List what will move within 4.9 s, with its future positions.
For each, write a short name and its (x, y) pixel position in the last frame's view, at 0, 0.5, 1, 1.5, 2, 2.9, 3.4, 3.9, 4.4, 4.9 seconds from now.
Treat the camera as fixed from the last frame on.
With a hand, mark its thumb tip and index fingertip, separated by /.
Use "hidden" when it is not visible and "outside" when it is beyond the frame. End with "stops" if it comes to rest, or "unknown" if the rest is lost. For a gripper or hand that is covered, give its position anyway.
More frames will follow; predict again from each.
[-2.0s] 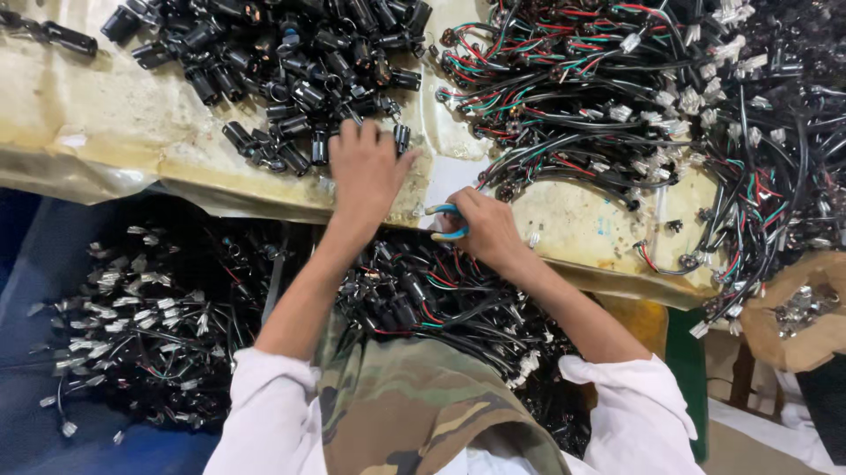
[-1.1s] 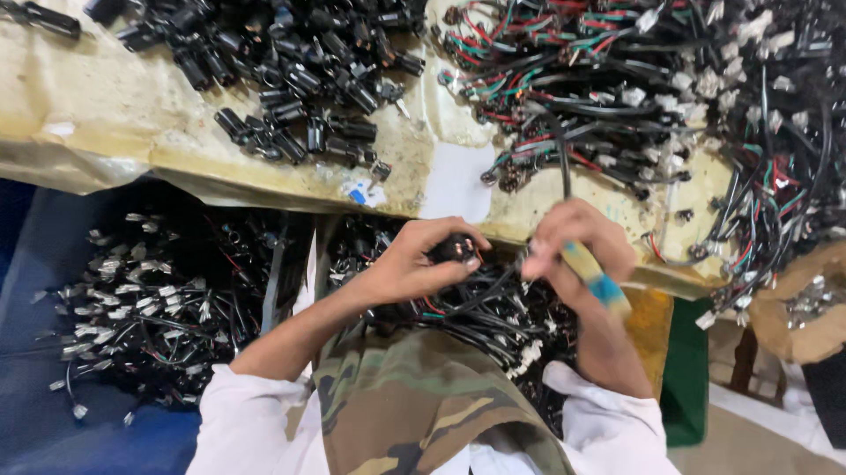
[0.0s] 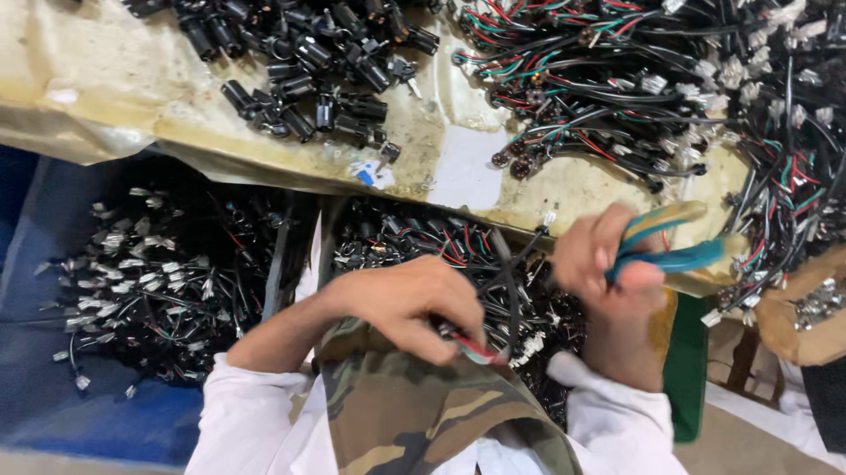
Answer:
blue-handled pliers: (648, 248) (471, 195) (469, 191) (550, 219) (510, 243) (553, 171) (574, 168) (748, 150) (464, 182) (518, 189)
black ignition switch barrel: hidden hidden (379, 128) (446, 236) (458, 253) hidden hidden hidden hidden hidden
black ignition switch barrel: hidden hidden hidden (380, 112) (380, 112) (380, 112) (380, 112) (380, 112) (407, 164) (443, 225)
black wire harness: hidden hidden hidden (538, 171) (458, 173) (509, 284) (517, 289) hidden hidden hidden
black wire harness: hidden hidden hidden hidden hidden hidden hidden (757, 112) (491, 98) (490, 117)
left hand: (459, 344)/(478, 328) (348, 171)/(357, 131) (401, 134)/(379, 114) (475, 254)/(472, 226) (477, 276)/(474, 253) (431, 323)/(461, 300) (438, 331)/(469, 297) (394, 164)/(394, 129) (425, 185)/(407, 155) (470, 242)/(473, 220)
right hand: (605, 269)/(586, 259) (470, 196)/(479, 179) (473, 208)/(479, 175) (494, 218)/(513, 207) (474, 259)/(496, 244) (559, 166)/(566, 154) (581, 165)/(594, 155) (737, 138)/(732, 131) (463, 204)/(470, 170) (484, 200)/(496, 184)

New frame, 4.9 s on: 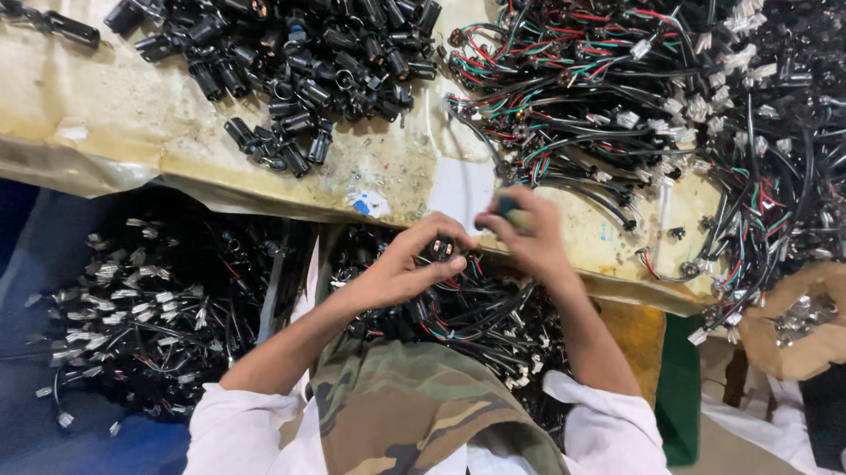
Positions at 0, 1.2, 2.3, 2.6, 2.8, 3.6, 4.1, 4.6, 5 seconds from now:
blue-handled pliers: (510, 212) (515, 266) (547, 129) (660, 142) (468, 212) (569, 271) (531, 308) (513, 273) (592, 313)
black ignition switch barrel: (439, 248) (456, 273) hidden hidden hidden hidden hidden hidden hidden
black ignition switch barrel: hidden hidden hidden hidden (435, 73) (462, 259) (462, 297) (457, 287) (483, 347)
black wire harness: (482, 145) (496, 184) hidden hidden hidden hidden hidden hidden hidden
black wire harness: hidden hidden hidden (644, 126) (524, 113) (545, 192) (466, 222) (469, 217) (491, 261)
left hand: (465, 265)/(468, 244) (473, 297)/(465, 277) (458, 204)/(478, 173) (441, 45)/(432, 21) (441, 97)/(433, 65) (468, 280)/(476, 258) (477, 306)/(479, 282) (467, 305)/(460, 287) (489, 353)/(479, 335)
right hand: (478, 223)/(489, 208) (474, 264)/(483, 257) (536, 126)/(544, 112) (633, 126)/(609, 131) (468, 223)/(471, 200) (491, 259)/(510, 245) (474, 294)/(499, 282) (478, 280)/(483, 273) (617, 338)/(563, 328)

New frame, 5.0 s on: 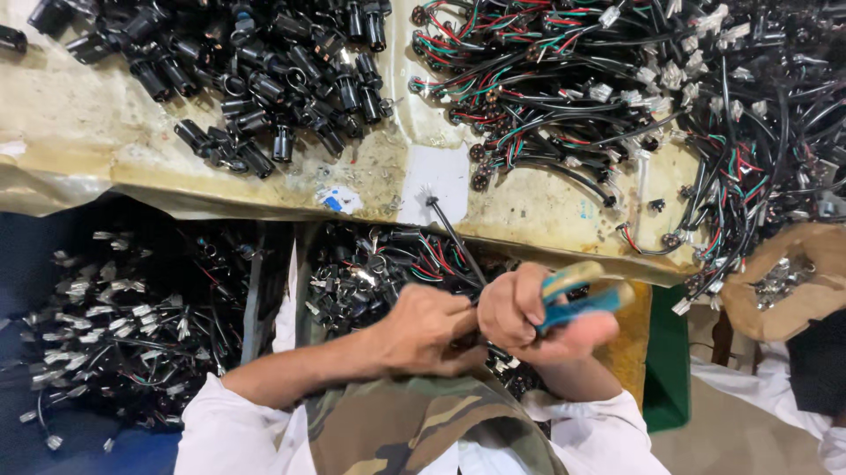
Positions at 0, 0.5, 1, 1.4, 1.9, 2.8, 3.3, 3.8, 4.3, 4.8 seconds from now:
blue-handled pliers: (566, 298) (538, 170) (458, 205) (458, 187) (471, 190) (590, 289) (588, 248) (476, 102) (640, 188) (442, 185)
black ignition switch barrel: (465, 339) (401, 341) hidden hidden hidden hidden hidden hidden hidden hidden
black ignition switch barrel: hidden hidden hidden (339, 89) (415, 216) (451, 289) (424, 320) hidden hidden hidden
black ignition switch barrel: hidden hidden hidden hidden (363, 99) (363, 99) (363, 99) (363, 99) (341, 79) (394, 197)
black wire harness: (464, 253) (495, 361) hidden hidden hidden hidden hidden hidden hidden hidden
black wire harness: hidden hidden (558, 159) (552, 147) (532, 149) (456, 210) (471, 265) hidden hidden hidden
black wire harness: hidden hidden hidden hidden hidden hidden hidden hidden (505, 127) (407, 127)
left hand: (472, 345)/(461, 328) (406, 354)/(435, 329) (368, 117)/(341, 97) (364, 103)/(336, 75) (435, 234)/(415, 198) (468, 297)/(463, 282) (438, 342)/(443, 326) (380, 263)/(409, 236) (345, 89)/(351, 58) (430, 212)/(394, 179)
right hand: (591, 323)/(539, 315) (516, 175)/(516, 160) (458, 207)/(466, 183) (460, 209)/(467, 178) (462, 197)/(472, 188) (557, 304)/(535, 283) (568, 269)/(545, 270) (447, 113)/(456, 113) (518, 179)/(519, 164) (449, 194)/(446, 169)

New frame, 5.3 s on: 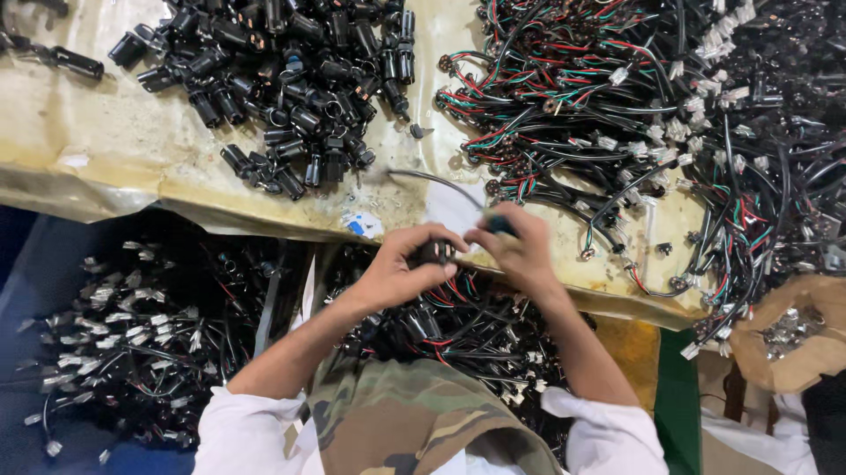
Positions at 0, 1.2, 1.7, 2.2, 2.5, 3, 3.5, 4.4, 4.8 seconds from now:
blue-handled pliers: (498, 224) (656, 254) (528, 196) (463, 223) (459, 212) (485, 217) (498, 309) (559, 234) (458, 225)
black ignition switch barrel: (435, 252) (420, 359) hidden hidden hidden hidden hidden hidden hidden
black ignition switch barrel: hidden hidden hidden hidden (418, 83) (456, 225) (450, 310) (427, 358) hidden
black wire harness: (447, 183) (514, 334) hidden hidden hidden hidden hidden hidden hidden
black wire harness: hidden hidden (538, 146) (468, 156) (485, 127) (487, 153) (442, 239) (493, 331) hidden
left hand: (453, 270)/(461, 252) (440, 379)/(461, 356) (430, 180)/(443, 157) (408, 96)/(411, 68) (434, 106)/(428, 74) (457, 241)/(467, 208) (464, 340)/(466, 323) (443, 382)/(471, 366) (393, 188)/(412, 165)
right hand: (474, 244)/(480, 226) (603, 265)/(587, 260) (496, 194)/(503, 186) (466, 234)/(465, 208) (454, 230)/(459, 202) (474, 227)/(483, 214) (476, 311)/(475, 292) (510, 239)/(512, 235) (445, 207)/(455, 195)

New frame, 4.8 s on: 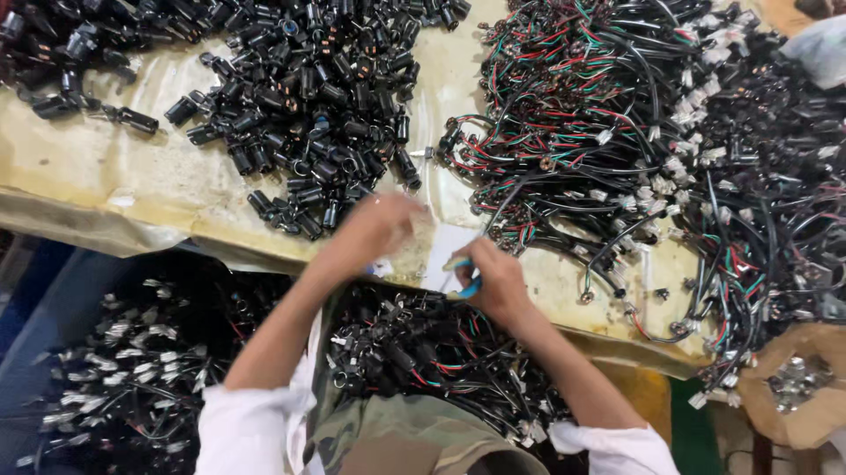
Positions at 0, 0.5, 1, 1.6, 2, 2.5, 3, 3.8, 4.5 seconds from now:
blue-handled pliers: (465, 276) (466, 264) (537, 350) (506, 348) (599, 378) (595, 284) (490, 208) (479, 274) (478, 275)
black ignition switch barrel: (406, 169) (438, 203) (432, 282) (465, 335) (474, 355) (442, 369) hidden hidden hidden
black ignition switch barrel: hidden hidden (416, 177) (416, 177) (416, 177) (416, 177) (416, 177) (420, 263) (431, 299)
black wire harness: (500, 211) (513, 217) (513, 254) (482, 262) (470, 283) (488, 341) hidden hidden hidden
left hand: (407, 238)/(425, 219) (437, 221)/(428, 194) (425, 275)/(441, 291) (470, 370)/(474, 351) (478, 379)/(471, 359) (456, 408)/(467, 391) (440, 243)/(431, 226) (428, 273)/(438, 245) (450, 314)/(451, 299)
right hand: (454, 259)/(464, 248) (464, 285)/(471, 259) (476, 323)/(493, 317) (484, 353)/(487, 338) (570, 382)/(542, 367) (560, 288)/(551, 292) (504, 211)/(496, 195) (460, 288)/(473, 277) (476, 281)/(485, 264)

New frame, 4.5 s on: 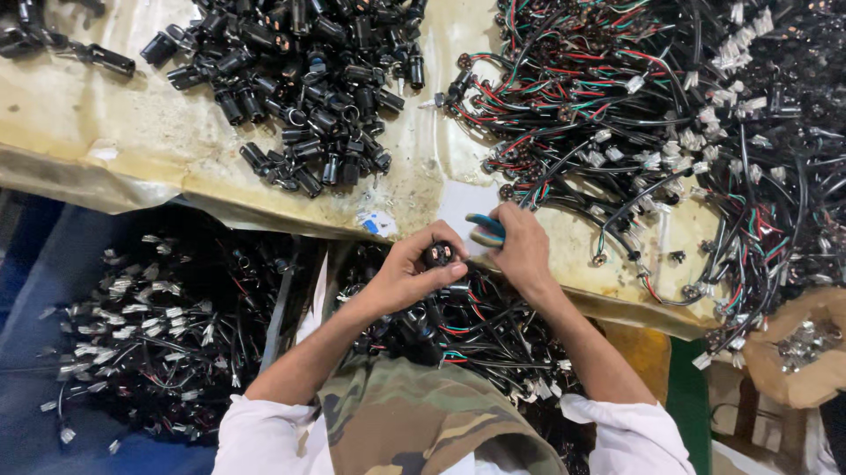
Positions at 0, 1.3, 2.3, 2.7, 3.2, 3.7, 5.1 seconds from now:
blue-handled pliers: (486, 230) (495, 286) (583, 312) (559, 349) (531, 162) (603, 125) (472, 229)
black ignition switch barrel: (440, 255) (449, 282) (456, 301) (473, 339) (427, 324) hidden hidden
black wire harness: (539, 195) (483, 208) (484, 234) (492, 258) (484, 337) hidden hidden
black wire harness: hidden hidden hidden hidden hidden (568, 140) (539, 158)
left hand: (459, 271)/(460, 255) (463, 310)/(466, 290) (473, 318)/(466, 302) (492, 360)/(482, 339) (423, 297)/(438, 279) (376, 153)/(383, 132) (462, 90)/(459, 74)
right hand: (485, 235)/(494, 218) (466, 290)/(481, 279) (560, 313)/(540, 305) (572, 369)/(530, 354) (515, 170)/(515, 155) (549, 155)/(553, 143) (470, 227)/(481, 212)

